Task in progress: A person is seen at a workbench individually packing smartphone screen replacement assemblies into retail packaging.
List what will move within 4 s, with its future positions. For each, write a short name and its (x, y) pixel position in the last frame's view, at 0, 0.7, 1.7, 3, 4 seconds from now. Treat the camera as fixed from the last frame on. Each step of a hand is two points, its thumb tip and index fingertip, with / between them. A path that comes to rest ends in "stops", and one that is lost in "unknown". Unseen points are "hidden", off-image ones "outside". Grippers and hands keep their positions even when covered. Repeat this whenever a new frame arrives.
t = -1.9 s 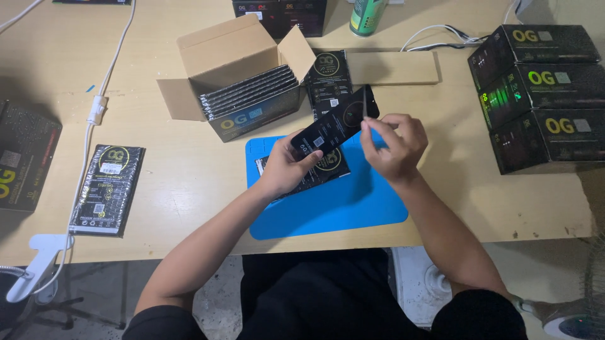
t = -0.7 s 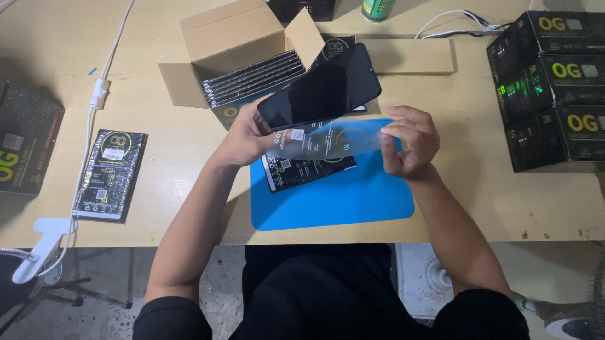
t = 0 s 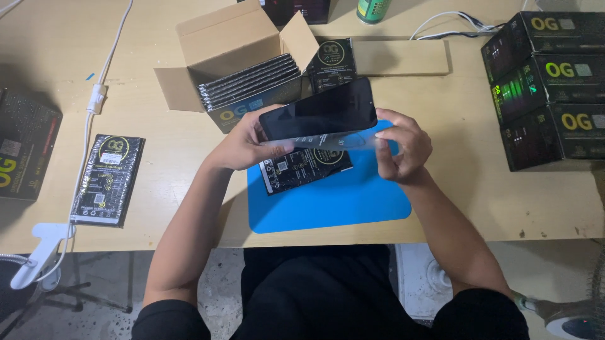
phone screen assembly with printed protective film: (319, 111) (320, 111) (320, 112) (317, 114) (326, 148)
left hand: (294, 148)/(301, 119) (297, 150)/(305, 119) (297, 148)/(305, 118) (299, 144)/(305, 130) (297, 129)/(298, 152)
right hand: (379, 139)/(380, 135) (381, 138)/(381, 136) (379, 137)/(380, 136) (379, 122)/(381, 124) (383, 114)/(378, 116)

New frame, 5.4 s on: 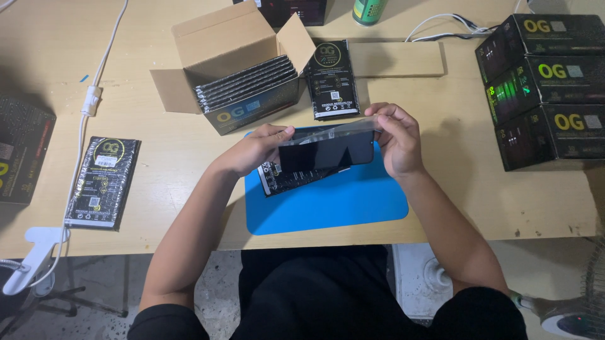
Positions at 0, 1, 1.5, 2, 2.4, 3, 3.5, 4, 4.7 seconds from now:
phone screen assembly with printed protective film: (326, 151) (325, 153) (321, 140) (322, 114) (323, 100) (323, 104) (327, 116) (325, 108) (325, 104)
left hand: (292, 130)/(295, 155) (298, 130)/(300, 156) (295, 129)/(299, 145) (299, 125)/(305, 138) (301, 142)/(303, 130) (303, 146)/(305, 133) (311, 149)/(315, 137) (310, 138)/(312, 120) (306, 131)/(311, 114)
right hand: (382, 115)/(379, 120) (380, 121)/(378, 127) (379, 124)/(384, 130) (371, 148)/(378, 148) (378, 150)/(383, 147) (394, 134)/(395, 137) (392, 116)/(392, 125) (372, 130)/(371, 131) (341, 139)/(331, 115)

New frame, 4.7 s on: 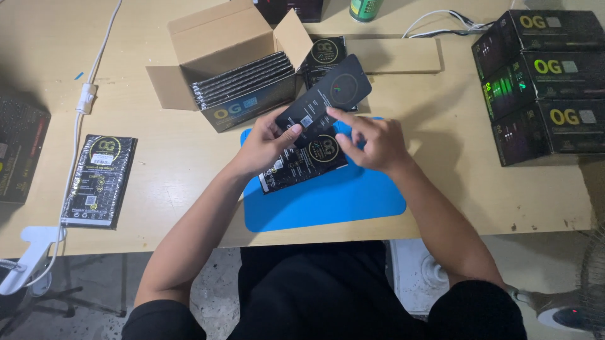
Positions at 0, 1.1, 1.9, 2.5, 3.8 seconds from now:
phone screen assembly with printed protective film: (322, 100) (363, 87) (382, 85) (364, 101) hidden
black OG bubble pouch: (302, 161) (305, 155) (296, 134) (291, 130) (267, 89)
left hand: (304, 127)/(309, 111) (328, 169)/(312, 131) (316, 158)/(308, 97) (314, 155)/(308, 93) (232, 97)/(253, 87)
right hand: (339, 135)/(329, 111) (400, 90)/(395, 86) (419, 93)/(434, 71) (401, 99)/(413, 72) (348, 115)/(354, 88)

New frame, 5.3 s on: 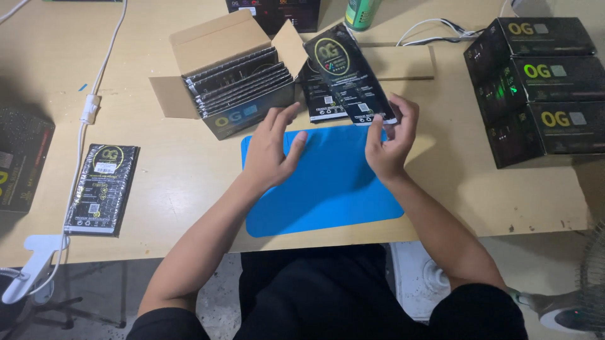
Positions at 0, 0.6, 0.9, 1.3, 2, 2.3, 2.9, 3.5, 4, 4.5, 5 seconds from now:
black OG bubble pouch: (350, 76) (286, 151) (291, 132) (299, 139) (298, 140) (289, 136) (287, 153) stops
phone screen assembly with orange flex cable: hidden hidden hidden hidden (339, 125) (362, 101) (351, 146) (332, 125) (328, 112) (335, 103) (333, 103)
left hand: (304, 134)/(300, 105) (315, 193)/(248, 96) (323, 165)/(262, 94) (310, 154)/(308, 104) (307, 164)/(316, 113) (300, 160)/(301, 105) (325, 156)/(340, 143) (316, 147)/(323, 130) (329, 161)/(330, 133) (330, 155)/(332, 164) (325, 158)/(334, 161)
right hand: (376, 114)/(390, 98) (310, 173)/(304, 156) (306, 180)/(310, 151) (354, 134)/(337, 133) (348, 132)/(344, 140) (406, 90)/(388, 98) (382, 103)/(370, 127) (342, 129)/(348, 146) (336, 145)/(340, 157) (336, 134)/(343, 157) (333, 132)/(340, 157)

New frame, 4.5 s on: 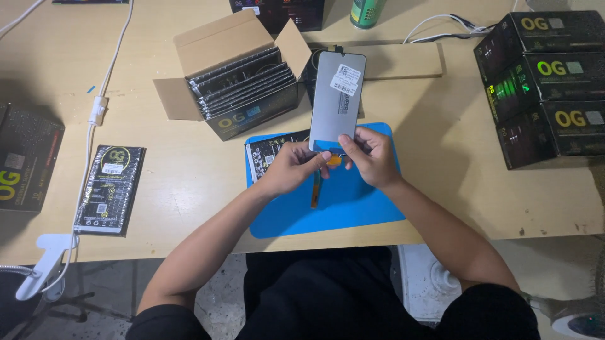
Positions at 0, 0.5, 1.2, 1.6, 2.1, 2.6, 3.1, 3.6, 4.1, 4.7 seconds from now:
phone screen assembly with orange flex cable: (337, 103) (335, 103) (337, 104) (337, 103) (346, 95) (361, 87) (381, 77) (344, 96) (327, 111) (319, 138)
left hand: (332, 156)/(334, 165) (327, 159)/(337, 162) (329, 157)/(329, 160) (334, 164)/(329, 153) (324, 151)/(332, 160) (326, 157)/(332, 136) (329, 166)/(339, 146) (328, 162)/(332, 153) (324, 152)/(326, 146) (321, 154)/(322, 154)
right hand: (338, 135)/(345, 158) (335, 132)/(343, 158) (329, 141)/(341, 158) (327, 147)/(337, 155) (336, 137)/(341, 148) (350, 120)/(357, 142) (374, 104)/(374, 123) (341, 125)/(348, 145) (341, 132)/(336, 144) (340, 137)/(321, 151)

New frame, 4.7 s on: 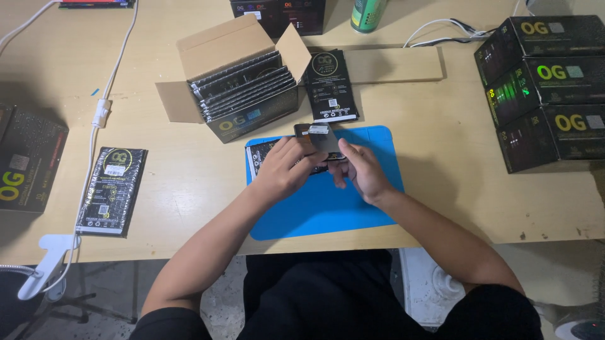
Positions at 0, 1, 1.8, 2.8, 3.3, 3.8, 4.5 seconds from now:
phone screen assembly with orange flex cable: (321, 143) (329, 128) (299, 158) (315, 143) (318, 125) (335, 145) (346, 167)
left hand: (323, 158)/(324, 158) (325, 166)/(328, 166) (282, 132)/(283, 143) (329, 171)/(307, 127) (298, 140)/(294, 103) (329, 167)/(328, 123) (338, 185)/(345, 142)
right hand: (342, 141)/(324, 155) (333, 156)/(327, 126) (313, 207)/(307, 150) (319, 186)/(318, 134) (341, 159)/(345, 120) (329, 179)/(352, 114) (379, 132)/(356, 107)

